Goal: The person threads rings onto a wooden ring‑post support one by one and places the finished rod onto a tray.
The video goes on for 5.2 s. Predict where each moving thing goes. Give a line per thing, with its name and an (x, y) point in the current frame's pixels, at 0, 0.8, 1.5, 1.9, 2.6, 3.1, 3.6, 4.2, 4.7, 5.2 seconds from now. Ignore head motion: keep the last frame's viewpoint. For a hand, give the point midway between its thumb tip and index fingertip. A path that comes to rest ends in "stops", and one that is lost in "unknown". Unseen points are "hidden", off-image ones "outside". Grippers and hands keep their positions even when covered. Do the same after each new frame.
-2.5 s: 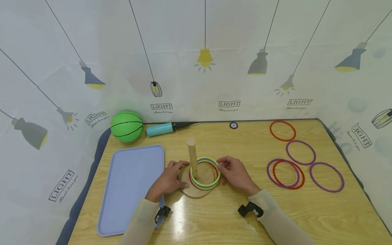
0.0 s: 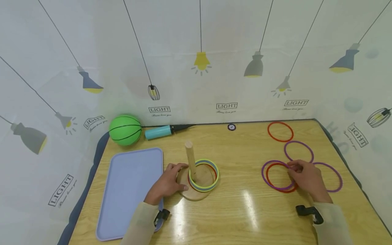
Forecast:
purple plastic ring: (278, 175) (264, 166) (244, 149) (226, 145) (192, 156) (200, 166) (204, 170) (204, 174) stops
right hand: (282, 165) (272, 156) (255, 142) (239, 137) (205, 145) (211, 155) (214, 159) (214, 162) (225, 162) (245, 160)

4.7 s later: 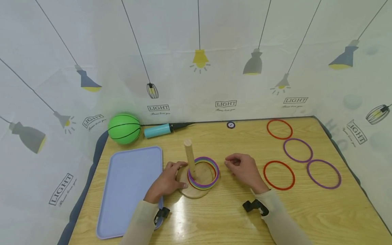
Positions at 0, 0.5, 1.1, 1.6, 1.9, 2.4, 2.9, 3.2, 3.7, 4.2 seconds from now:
red plastic ring: (279, 175) (279, 175) (279, 175) (280, 177) (276, 179) (269, 172) (260, 164) (251, 159) (233, 147) (202, 145)
right hand: (224, 160) (244, 158) (274, 158) (279, 163) (278, 165) (274, 163) (267, 155) (260, 151) (247, 140) (221, 137)

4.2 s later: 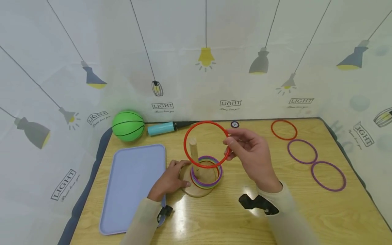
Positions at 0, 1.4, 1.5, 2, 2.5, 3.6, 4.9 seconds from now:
red plastic ring: (207, 144) (207, 169) stops
right hand: (226, 136) (218, 160) (218, 160) (220, 161) (235, 158) (296, 156) (330, 169)

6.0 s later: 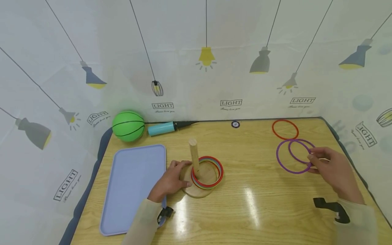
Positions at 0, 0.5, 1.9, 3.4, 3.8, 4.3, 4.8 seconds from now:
purple plastic ring: (295, 157) (271, 143) (211, 145) (206, 170) stops
right hand: (302, 151) (282, 139) (222, 137) (216, 157) (217, 159) (226, 158) (250, 153)

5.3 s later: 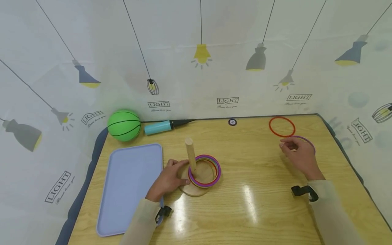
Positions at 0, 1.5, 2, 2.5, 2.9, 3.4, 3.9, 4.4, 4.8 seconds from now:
purple plastic ring: (300, 148) (296, 153) (284, 148) (270, 139) (254, 132) (232, 128) (201, 138) (202, 152) (203, 162)
right hand: (276, 142) (303, 146) (291, 144) (280, 135) (265, 128) (246, 125) (218, 133) (214, 144) (216, 154)

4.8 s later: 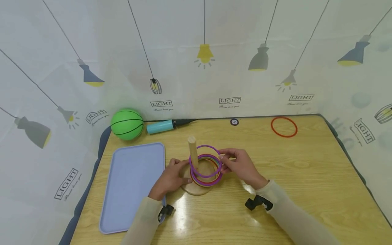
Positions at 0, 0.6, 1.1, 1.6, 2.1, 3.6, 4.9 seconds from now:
purple plastic ring: (205, 161) (207, 169) stops
red plastic ring: (284, 127) (284, 127) (284, 127) (284, 127) (284, 127) (277, 137) (245, 125)
right hand: (218, 153) (218, 160) (226, 156) (249, 142) (277, 128) (283, 134) (257, 124)

